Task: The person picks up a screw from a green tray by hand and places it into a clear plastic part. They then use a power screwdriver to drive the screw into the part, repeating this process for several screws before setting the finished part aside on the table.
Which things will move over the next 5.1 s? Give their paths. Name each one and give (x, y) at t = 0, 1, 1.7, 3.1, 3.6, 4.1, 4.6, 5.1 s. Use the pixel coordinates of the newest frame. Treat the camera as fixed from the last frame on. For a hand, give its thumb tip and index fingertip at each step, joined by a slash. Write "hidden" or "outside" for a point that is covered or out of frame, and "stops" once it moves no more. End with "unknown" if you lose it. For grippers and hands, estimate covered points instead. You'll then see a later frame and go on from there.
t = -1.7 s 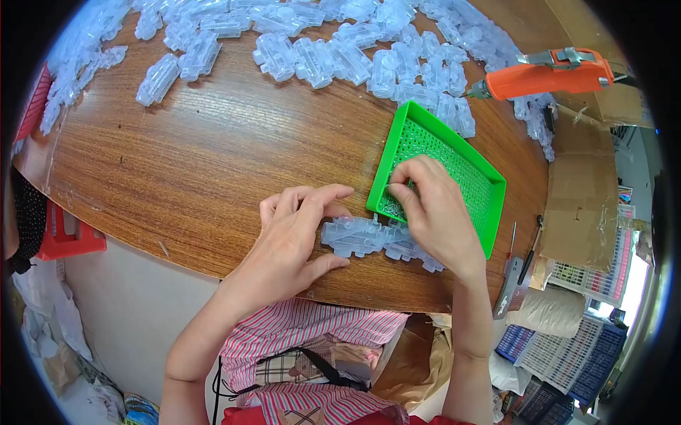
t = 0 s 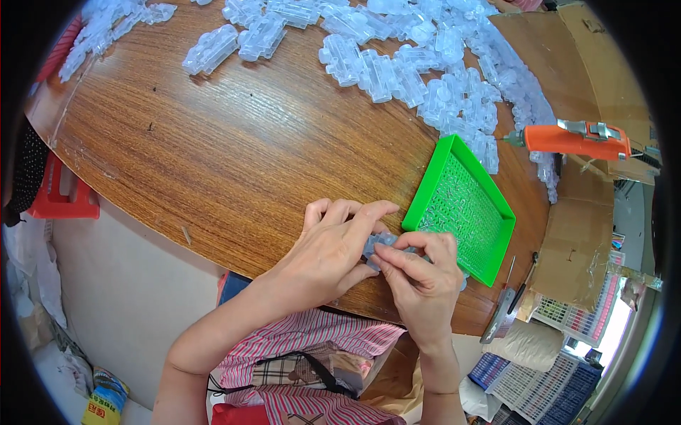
orange power screwdriver: (575, 140) (575, 140) (575, 140) (541, 281) (513, 318) (525, 322) (498, 333) (503, 314)
clear plastic part: (381, 249) (382, 248) (396, 252) (385, 249) stops
left hand: (376, 269)/(394, 207) (373, 264)/(392, 206) (374, 272)/(399, 212) (364, 268)/(390, 217) (362, 269)/(380, 227) (370, 266)/(391, 226) (374, 266)/(393, 230) (373, 261)/(387, 228)
right hand: (378, 264)/(378, 251) (378, 264)/(383, 253) (496, 234)/(542, 210) (572, 303)/(504, 232) (531, 384)/(485, 301) (527, 396)/(496, 316) (495, 397)/(456, 301) (527, 384)/(481, 284)

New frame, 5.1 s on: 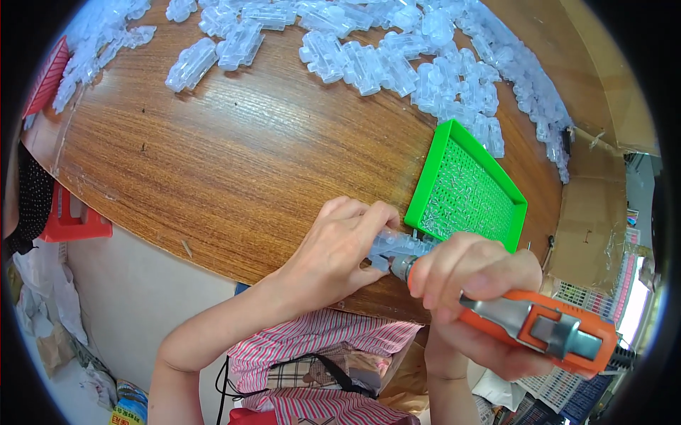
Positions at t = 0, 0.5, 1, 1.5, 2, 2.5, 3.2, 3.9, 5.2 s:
orange power screwdriver: (516, 317) (507, 339) (570, 285) (564, 315) (544, 319) (537, 321) (521, 349) (521, 343) (564, 312)
clear plastic part: (392, 248) (399, 247) (373, 224) (370, 215) stops
clear plastic part: (424, 249) (424, 249) (424, 249) (415, 274) (409, 278) (411, 275) (422, 278) (418, 274) (388, 249)
clear plastic part: (467, 267) (467, 267) (467, 267) (467, 267) (467, 267) (467, 267) (467, 267) (467, 267) (448, 281)
left hand: (380, 259)/(391, 223) (390, 263)/(403, 227) (364, 274)/(390, 222) (396, 291)/(408, 262) (401, 292)/(415, 257) (403, 294)/(415, 263) (407, 293)/(424, 265) (403, 293)/(419, 250) (425, 293)/(448, 268)
right hand: (539, 396)/(489, 286) (555, 369)/(468, 270) (593, 315)/(551, 243) (582, 339)/(526, 261) (534, 382)/(505, 288) (533, 374)/(495, 287) (501, 408)/(480, 324) (474, 347)/(481, 323) (580, 333)/(538, 275)

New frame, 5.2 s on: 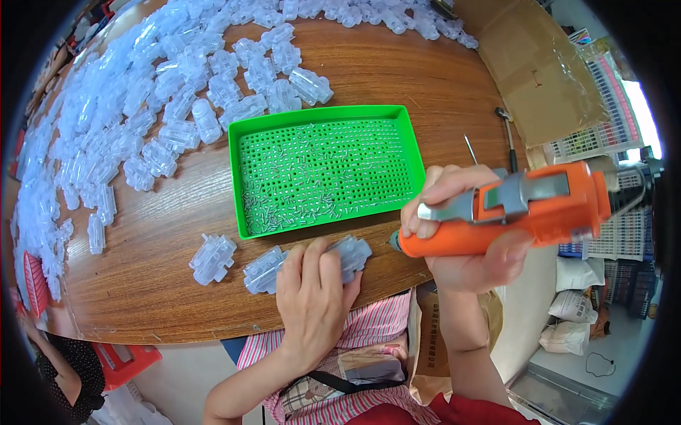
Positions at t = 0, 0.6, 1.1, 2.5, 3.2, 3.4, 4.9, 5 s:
orange power screwdriver: (502, 216) (430, 255) (418, 296) (308, 348) (380, 141) (372, 131) stops
clear plastic part: (348, 257) (342, 261) (345, 261) (345, 258) (219, 298) (202, 277) hidden hidden
left hand: (349, 276)/(335, 246) (348, 281)/(326, 256) (353, 282)/(327, 254) (349, 281)/(324, 250) (244, 309)/(206, 276) (228, 296)/(198, 253) outside (213, 341)/(200, 346)
right hand: (535, 250)/(416, 194) (491, 332)/(389, 238) (472, 343)/(381, 247) (346, 361)/(336, 310) (349, 218)/(400, 139) (262, 300)/(260, 264) outside (345, 284)/(339, 270)

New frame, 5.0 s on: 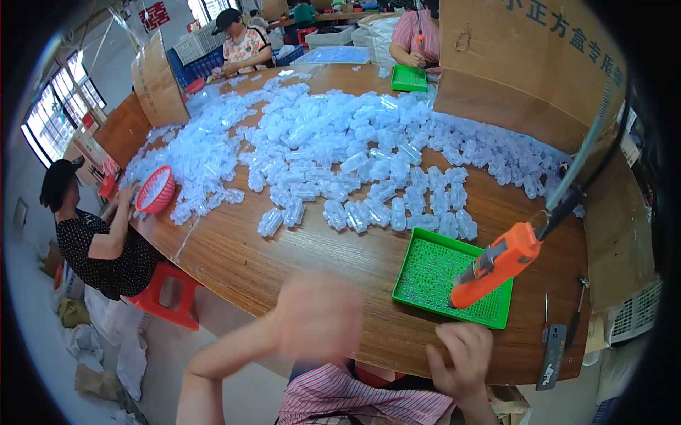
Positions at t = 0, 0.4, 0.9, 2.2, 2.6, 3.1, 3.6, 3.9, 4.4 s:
orange power screwdriver: (496, 265) (496, 265) (496, 265) (481, 272) (474, 277) (473, 282) (472, 335) (448, 343) (495, 299)
clear plastic part: (356, 216) (359, 216) (368, 282) (409, 324) (413, 323) (408, 322) (409, 322) (407, 320) (380, 304)
left hand: (348, 331)/(359, 322) (360, 237)/(361, 193) (379, 300)/(370, 268) (399, 338)/(424, 312) (404, 343)/(419, 286) (408, 345)/(413, 281) (411, 340)/(416, 289) (412, 339)/(416, 291) (387, 321)/(388, 283)
right hand: (433, 348)/(439, 334) (442, 320)/(439, 306) (453, 308)/(460, 293) (501, 286)/(466, 262) (496, 292)/(464, 265) (511, 304)/(465, 273) (465, 398)/(447, 323) (432, 397)/(423, 325) (545, 325)/(493, 269)

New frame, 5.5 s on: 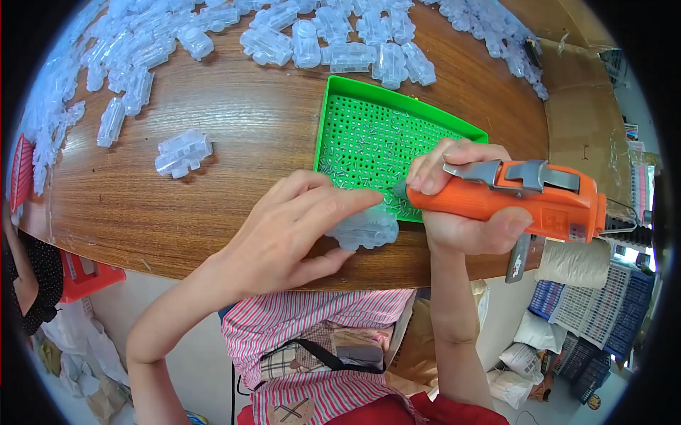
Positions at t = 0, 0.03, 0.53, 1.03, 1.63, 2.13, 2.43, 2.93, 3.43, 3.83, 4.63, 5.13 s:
orange power screwdriver: (502, 195) (502, 195) (529, 314) (501, 340) (542, 217) (510, 195) (500, 191) (532, 216) (568, 262) (563, 226) (510, 183) (508, 187)
clear plastic part: (362, 227) (362, 227) (359, 230) (359, 226) (192, 190) stops
clear plastic part: (266, 46) (266, 46) (266, 46) (266, 46) (266, 46) (323, 196) (352, 227) (353, 226) (394, 238) (388, 235) (372, 231) (360, 229)
left hand: (336, 254)/(366, 200) (340, 253)/(370, 197) (343, 253)/(356, 179) (351, 251)/(362, 180) (254, 65)/(266, 30) (306, 223)/(328, 166) (341, 249)/(361, 168) (343, 257)/(362, 171) (361, 244)/(392, 203) (360, 255)/(394, 203) (350, 248)/(398, 159) (353, 247)/(366, 162)
right hand: (542, 236)/(452, 147) (542, 238)/(453, 148) (538, 407)/(517, 282) (566, 380)/(503, 227) (574, 284)/(502, 156) (545, 243)/(462, 145) (541, 241)/(451, 145) (566, 284)/(498, 158) (599, 331)/(580, 202) (591, 312)/(549, 165) (536, 205)/(449, 128) (541, 218)/(459, 128)

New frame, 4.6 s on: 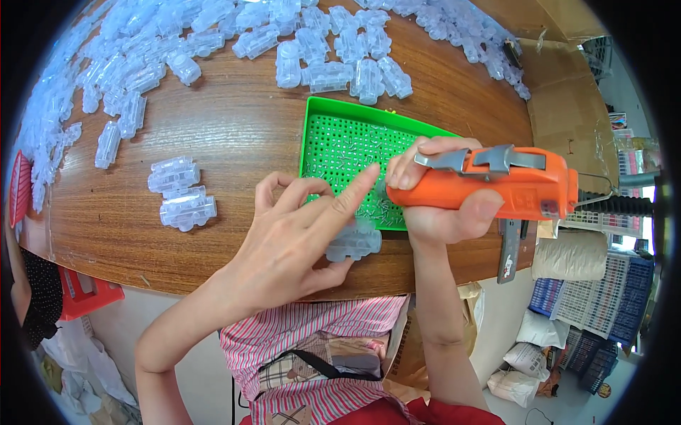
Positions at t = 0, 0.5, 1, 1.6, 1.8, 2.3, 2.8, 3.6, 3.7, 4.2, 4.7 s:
orange power screwdriver: (481, 185) (479, 189) (481, 310) (543, 254) (525, 183) (486, 182) (472, 175) (534, 297) (539, 286) (507, 307) (482, 344)
clear plastic part: (352, 241) (340, 240) (336, 240) (303, 236) (237, 187) (229, 164) (221, 142) stops
clear plastic part: (288, 64) (288, 64) (288, 64) (288, 64) (288, 64) (287, 84) (326, 237) (300, 236) (310, 238) (351, 237) (354, 237)
left hand: (335, 258)/(373, 171) (338, 258)/(343, 176) (343, 258)/(344, 184) (306, 258)/(314, 202) (247, 177)/(250, 136) (286, 102)/(303, 73) (324, 245)/(327, 216) (321, 265)/(306, 188) (307, 267)/(300, 176) (337, 259)/(350, 212) (345, 258)/(349, 201)
right hand: (506, 203)/(420, 137) (513, 216)/(429, 137) (512, 391)/(452, 262) (621, 304)/(542, 133) (576, 220)/(478, 125) (529, 212)/(433, 139) (514, 198)/(421, 135) (572, 380)/(549, 261) (583, 359)/(554, 239) (538, 391)/(489, 269) (457, 414)/(412, 283)

